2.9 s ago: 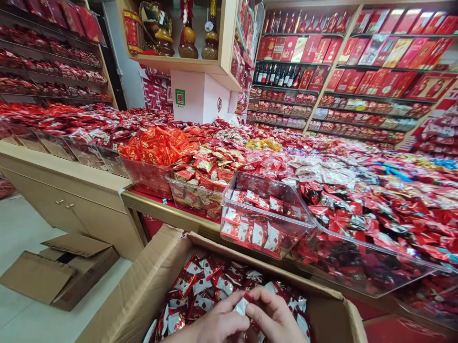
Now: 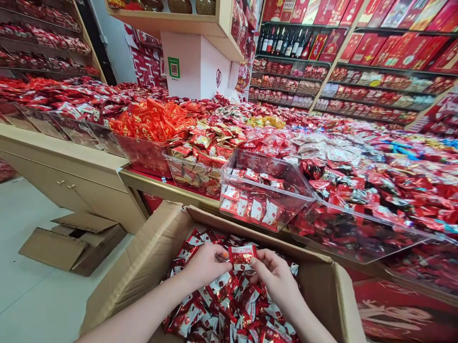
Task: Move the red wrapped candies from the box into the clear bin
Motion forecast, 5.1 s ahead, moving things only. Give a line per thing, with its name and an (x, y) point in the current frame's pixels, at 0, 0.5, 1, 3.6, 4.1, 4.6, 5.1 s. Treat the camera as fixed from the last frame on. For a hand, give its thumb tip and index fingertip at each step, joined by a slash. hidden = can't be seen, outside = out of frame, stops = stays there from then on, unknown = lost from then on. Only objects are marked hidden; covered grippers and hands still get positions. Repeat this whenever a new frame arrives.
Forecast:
red and white wrapped candy: (243, 255) (236, 262) (236, 262) hidden hidden hidden hidden
left hand: (232, 266)/(232, 267) (235, 247)/(235, 248) (237, 251)/(235, 254) unknown
right hand: (250, 255)/(250, 261) (251, 272)/(242, 268) (246, 267)/(246, 273) (252, 204)/(252, 201) (246, 173)/(247, 174) (238, 295)/(235, 300) (234, 275)/(237, 273)

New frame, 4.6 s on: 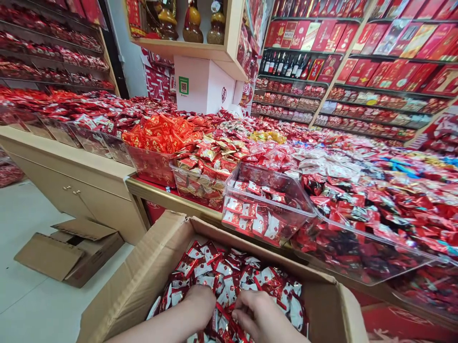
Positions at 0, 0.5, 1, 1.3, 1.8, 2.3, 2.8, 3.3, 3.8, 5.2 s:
red and white wrapped candy: hidden (235, 285) (235, 281) (236, 278) (242, 271) (244, 273) (236, 277) (235, 274) (241, 293) hidden
right hand: (239, 315)/(236, 322) (235, 292)/(238, 290) (239, 286)/(248, 296) (242, 283)/(246, 294) (244, 282)/(246, 277) (246, 284)/(248, 267) (243, 286)/(244, 293) (243, 285)/(249, 293) (247, 279)/(249, 288) (238, 208)/(239, 206)

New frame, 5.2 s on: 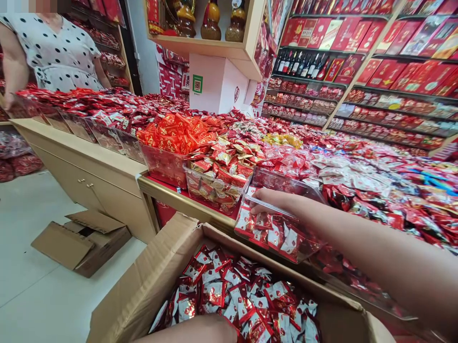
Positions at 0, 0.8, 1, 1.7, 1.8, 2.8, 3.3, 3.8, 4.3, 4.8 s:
red and white wrapped candy: hidden (298, 230) (257, 275) (303, 179) (291, 173) hidden hidden hidden hidden hidden
red and white wrapped candy: hidden hidden hidden hidden hidden hidden hidden (243, 337) (261, 298) (259, 303)
left hand: outside (253, 283)/(259, 262) (263, 291)/(260, 259) (248, 277)/(252, 278) (249, 298)/(253, 293) outside/(240, 335) unknown
right hand: (254, 215)/(256, 214) (318, 228)/(319, 232) (272, 276)/(279, 289) (311, 186)/(311, 190) (301, 173)/(302, 178) (258, 202)/(260, 204) unknown

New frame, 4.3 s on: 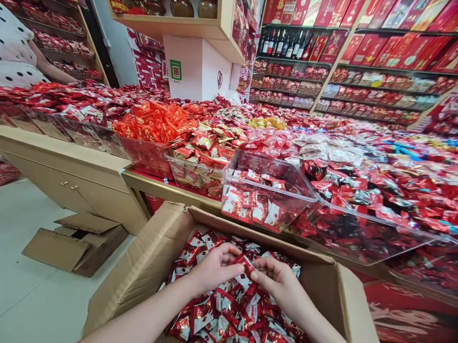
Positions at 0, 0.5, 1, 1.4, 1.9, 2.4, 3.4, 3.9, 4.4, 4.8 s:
red and white wrapped candy: (245, 268) (242, 272) (243, 273) (237, 255) (240, 255) (251, 264) hidden hidden hidden hidden
left hand: (244, 270)/(243, 262) (246, 264)/(241, 278) (242, 254)/(244, 267) (245, 260)/(244, 254) (248, 263)/(248, 255) (253, 283)/(247, 266) (242, 293)/(249, 292) (244, 302)/(250, 300) (238, 312)/(250, 311) (239, 313)/(247, 310)
right hand: (251, 272)/(248, 271) (252, 275)/(253, 275) (254, 265)/(256, 270) (251, 262)/(250, 258) (250, 264)/(249, 262) (257, 267)/(253, 270) (267, 198)/(267, 194) (264, 202)/(263, 198) (260, 199)/(252, 199) (269, 197)/(267, 199)

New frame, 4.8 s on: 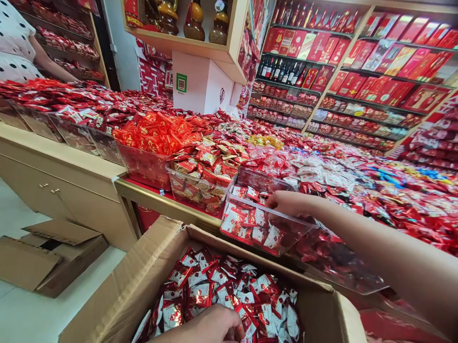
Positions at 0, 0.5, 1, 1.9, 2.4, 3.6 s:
red and white wrapped candy: hidden hidden (242, 323) (243, 297) (239, 290) (245, 293)
left hand: outside outside (242, 328)/(236, 329) (249, 302)/(248, 299) (248, 294)/(246, 303) (253, 314)/(251, 297)
right hand: (272, 218)/(269, 220) (286, 319)/(281, 325) unknown

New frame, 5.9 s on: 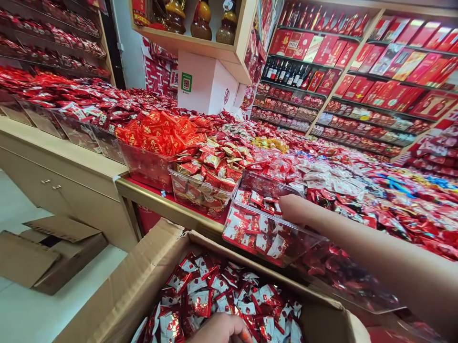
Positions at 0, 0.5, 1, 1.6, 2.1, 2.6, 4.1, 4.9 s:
red and white wrapped candy: hidden hidden hidden hidden hidden hidden (265, 318) (252, 315)

